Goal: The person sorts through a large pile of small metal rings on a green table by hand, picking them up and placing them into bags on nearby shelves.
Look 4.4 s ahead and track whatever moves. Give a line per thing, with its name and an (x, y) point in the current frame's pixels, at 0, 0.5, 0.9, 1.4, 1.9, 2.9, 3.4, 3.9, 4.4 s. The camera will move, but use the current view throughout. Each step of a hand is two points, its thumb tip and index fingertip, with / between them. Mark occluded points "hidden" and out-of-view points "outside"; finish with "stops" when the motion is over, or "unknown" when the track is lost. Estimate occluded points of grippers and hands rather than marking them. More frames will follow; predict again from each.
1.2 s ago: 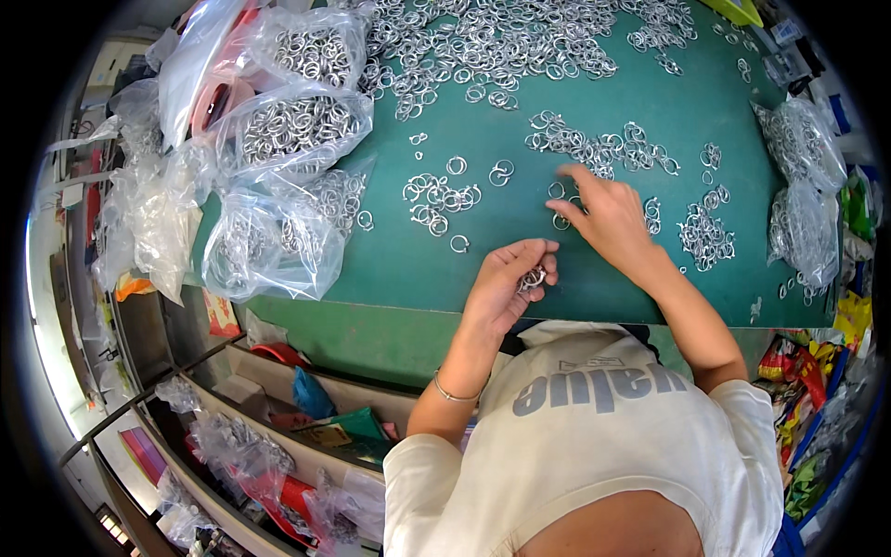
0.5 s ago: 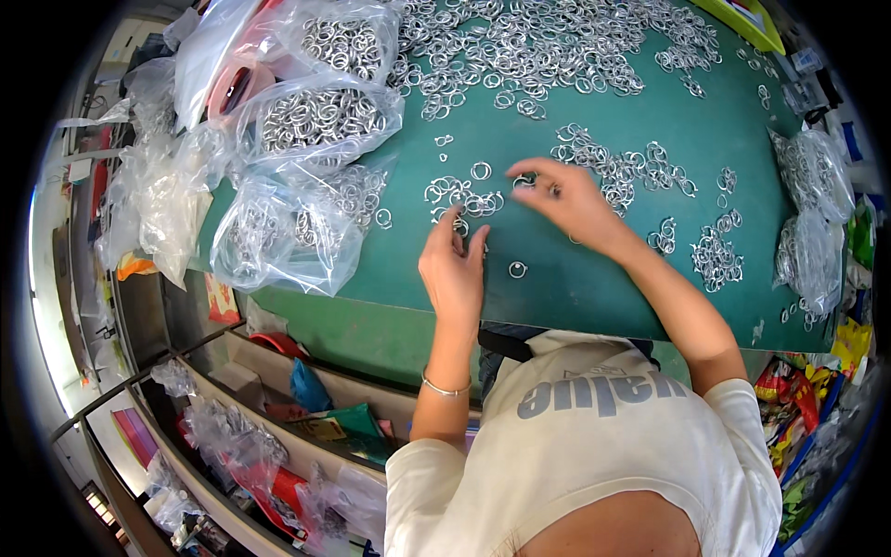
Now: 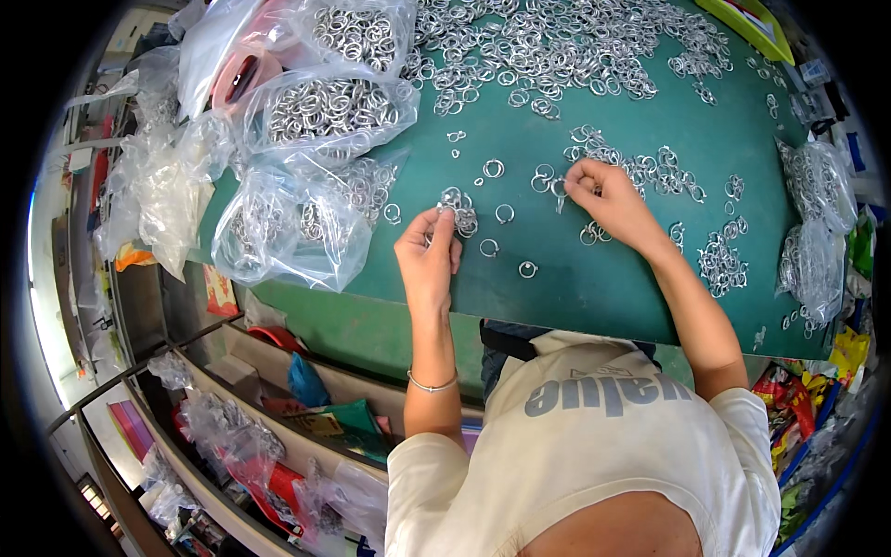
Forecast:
handful of metal rings: (437, 230) (431, 215) (488, 246) (432, 248) (418, 257) (447, 264) (477, 256) (513, 253) (502, 215)
small cluster of silver rings: (458, 207) (453, 202) (471, 191) (471, 191) (503, 174) (544, 157) stops
silver metal ring: (504, 213) (521, 202) (552, 213) (561, 211) hidden hidden hidden hidden hidden
silver ring with clasp: hidden hidden (438, 221) (439, 231) (410, 219) (460, 232) (510, 230) (545, 238) hidden
left hand: (447, 211)/(451, 213) (440, 195)/(447, 183) (511, 229)/(499, 210) (445, 240)/(436, 231) (397, 219)/(426, 214) (454, 239)/(461, 232) (493, 235)/(506, 230) (531, 230)/(538, 229) (493, 201)/(509, 199)
right hand: (566, 187)/(568, 179) (524, 201)/(530, 201) (560, 201)/(558, 223) (542, 186)/(540, 194) (526, 171)/(529, 164) (475, 234)/(474, 229) (522, 223)/(521, 237) (546, 242)/(543, 253) (584, 219)/(587, 212)

